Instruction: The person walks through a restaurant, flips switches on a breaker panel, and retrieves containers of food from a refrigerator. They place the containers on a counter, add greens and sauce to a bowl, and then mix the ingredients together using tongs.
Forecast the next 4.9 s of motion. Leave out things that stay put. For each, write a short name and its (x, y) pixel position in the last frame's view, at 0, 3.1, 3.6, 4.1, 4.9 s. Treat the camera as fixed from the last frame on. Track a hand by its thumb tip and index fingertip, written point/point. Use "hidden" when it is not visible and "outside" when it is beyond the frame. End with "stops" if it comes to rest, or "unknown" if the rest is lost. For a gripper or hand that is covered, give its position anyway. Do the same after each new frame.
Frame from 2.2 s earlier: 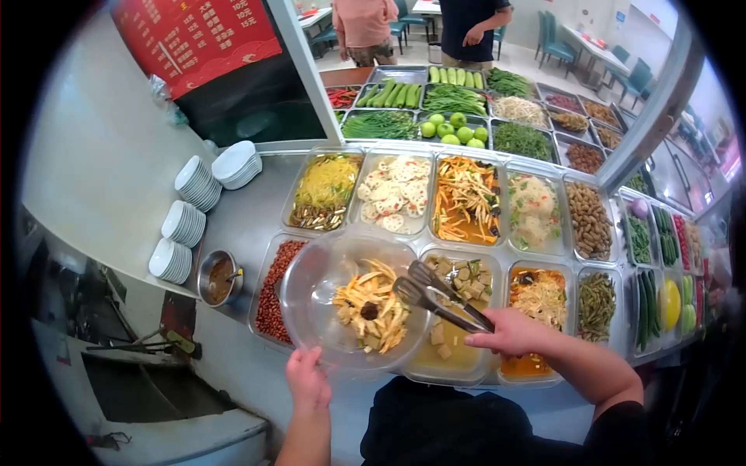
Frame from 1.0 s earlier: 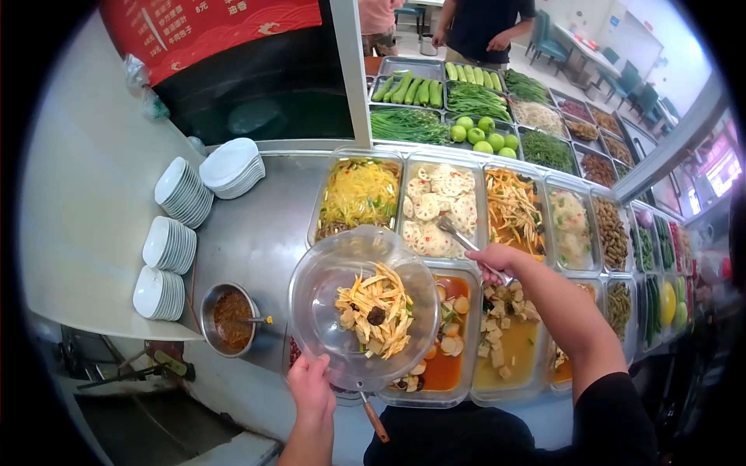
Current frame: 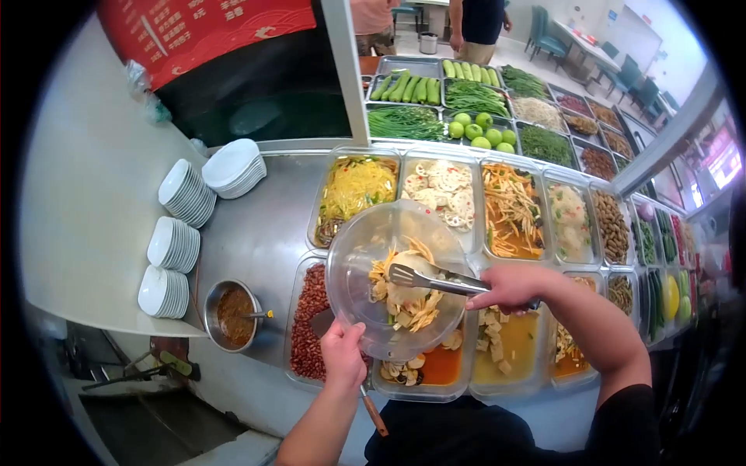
clear plastic mixing bowl: (399, 281) (616, 296) (642, 289) (606, 360) outside
metal tongs: (445, 281) hidden (519, 351) stops
portion of lotus root slices: (408, 277) (561, 314) (594, 296) (556, 356) outside
handful of leafy greens: hidden (679, 225) (685, 277) (606, 358) outside
serving spoon with wooden handle: (359, 389) (359, 389) (359, 389) (359, 389) (342, 377)
left hand: (360, 328)/(359, 313) (613, 342)/(615, 347) (624, 318)/(624, 313) (571, 411)/(570, 410) outside
right hand: (477, 304)/(498, 303) (684, 226)/(684, 221) (693, 276)/(689, 264) (646, 364)/(648, 347) (369, 410)/(375, 400)

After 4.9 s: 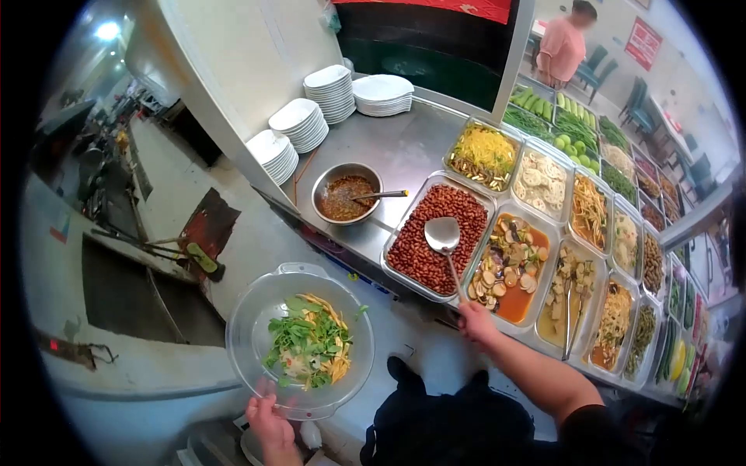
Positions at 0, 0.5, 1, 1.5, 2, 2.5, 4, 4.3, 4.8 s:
clear plastic mixing bowl: (300, 343) (319, 303) (303, 289) (285, 268) (273, 254) (267, 246) (266, 234) (269, 232) (272, 225)
portion of lotus root slices: (298, 365) (313, 323) (300, 310) (280, 284) (265, 265) (259, 258) hidden hidden hidden
handful of leafy greens: (305, 337) (324, 296) (308, 283) (289, 265) (277, 248) (272, 238) (269, 233) (271, 231) (275, 225)
serving spoon with wooden handle: (451, 266) (469, 271) (450, 272) hidden hidden hidden hidden hidden hidden
small ladle with yellow handle: (375, 196) (375, 196) (375, 196) (361, 186) (367, 198) (357, 183) (357, 190) (347, 171) (327, 178)
left hand: (271, 399)/(266, 382) (278, 345)/(278, 336) (267, 334)/(266, 327) (247, 303)/(248, 298) (237, 281)/(238, 277) (230, 276)/(232, 272) (230, 266)/(230, 264) (233, 263)/(231, 261) (237, 256)/(236, 254)
right hand: (458, 309)/(459, 307) (504, 295)/(500, 285) (458, 287)/(461, 266) (366, 187)/(365, 185) (377, 189)/(376, 195) (372, 173)/(372, 179) (364, 196)/(366, 195) (367, 168)/(365, 171) (335, 199)/(331, 186)

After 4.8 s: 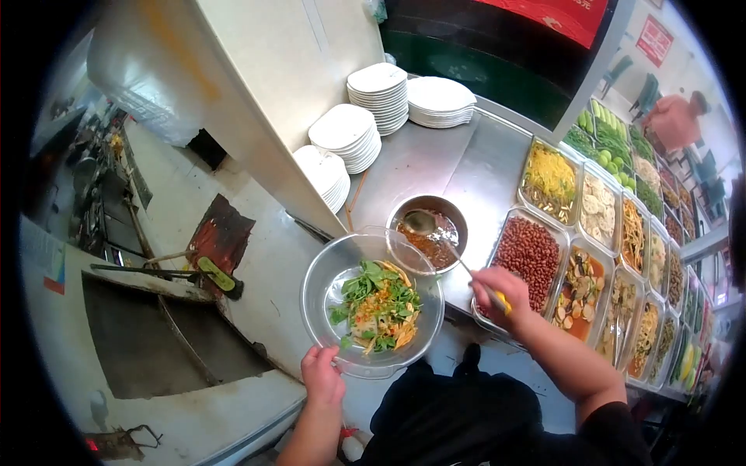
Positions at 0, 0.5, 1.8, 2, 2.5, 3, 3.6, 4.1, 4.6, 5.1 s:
clear plastic mixing bowl: (372, 303) (368, 307) (421, 298) (468, 294) (610, 308) (617, 333) (603, 351) stops
metal tongs: (620, 337) (620, 337) (620, 337) (625, 329) (647, 338) (649, 356) (639, 365) stops
handful of leafy greens: (375, 303) (370, 304) (440, 298) (482, 292) (614, 305) (614, 333) (602, 345) stops
serving spoon with wooden handle: hidden hidden (551, 323) (561, 310) stops
small ladle with yellow handle: (459, 259) (473, 240) hidden hidden (459, 269) stops
left hand: (334, 348)/(330, 345) (330, 351)/(328, 346) (354, 352)/(351, 352) (399, 344)/(399, 338) (588, 329)/(584, 316) (593, 322)/(584, 321) (424, 105)/(422, 116) (427, 98)/(425, 111) (418, 96)/(416, 103) (416, 102)/(410, 106)
right hand: (477, 290)/(473, 276) (501, 243)/(495, 242) (542, 328)/(543, 316) (618, 344)/(634, 331) (634, 364)/(637, 360) (623, 374)/(631, 370) (619, 383)/(627, 382) (616, 379)/(622, 382) stops

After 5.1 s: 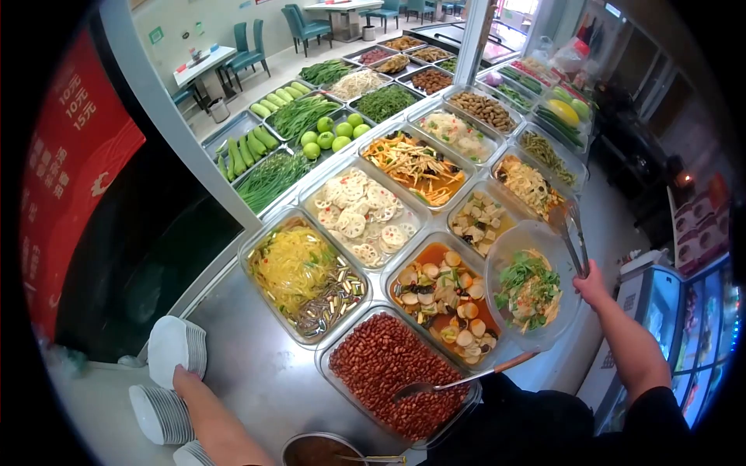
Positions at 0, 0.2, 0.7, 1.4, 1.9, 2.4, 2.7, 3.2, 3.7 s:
clear plastic mixing bowl: (533, 287) (533, 287) (532, 286) (532, 286) (530, 288) (552, 264) (554, 264) (549, 270) (535, 286)
metal tongs: (574, 242) (575, 244) (572, 242) (576, 241) (583, 242) (603, 209) (605, 212) (609, 212) (600, 211)
handful of leafy greens: (528, 283) (527, 283) (526, 282) (527, 282) (528, 283) (548, 255) (549, 259) (547, 263) (537, 278)
white leaf-shaped plate: (169, 351) (169, 351) (168, 351) (175, 344) (329, 289) (385, 299) (386, 289) (399, 289) (447, 295)
left hand: (179, 365)/(182, 368) (179, 367)/(181, 367) (183, 374)/(179, 371) (171, 362)/(168, 356) (302, 319)/(294, 308) (376, 329)/(361, 324) (384, 315)/(369, 315) (390, 332)/(386, 336) (559, 349)/(538, 340)
right hand: (574, 280)/(581, 271) (574, 281)/(581, 271) (575, 280)/(580, 271) (575, 279)/(581, 269) (575, 278)/(568, 270) (593, 247)/(587, 241) (595, 252)/(591, 244) (594, 252)/(587, 245) (574, 257)/(568, 252)

